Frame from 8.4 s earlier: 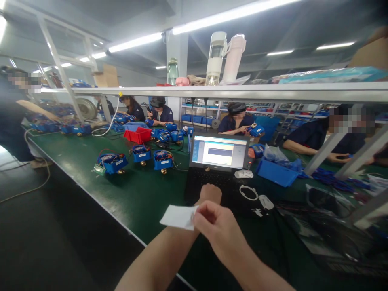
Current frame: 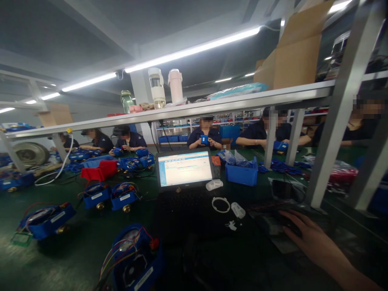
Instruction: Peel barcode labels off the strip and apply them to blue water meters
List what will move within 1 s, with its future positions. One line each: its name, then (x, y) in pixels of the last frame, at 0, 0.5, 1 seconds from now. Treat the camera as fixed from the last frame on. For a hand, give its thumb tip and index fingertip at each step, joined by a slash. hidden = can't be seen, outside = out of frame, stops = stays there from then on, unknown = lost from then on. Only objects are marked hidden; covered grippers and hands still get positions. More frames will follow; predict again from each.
blue water meter with wires: (137, 260) (135, 270) (141, 267)
black computer mouse: (288, 222) (287, 225) (300, 236)
right hand: (285, 226)/(280, 212) (284, 226)/(281, 211) outside/(193, 245)

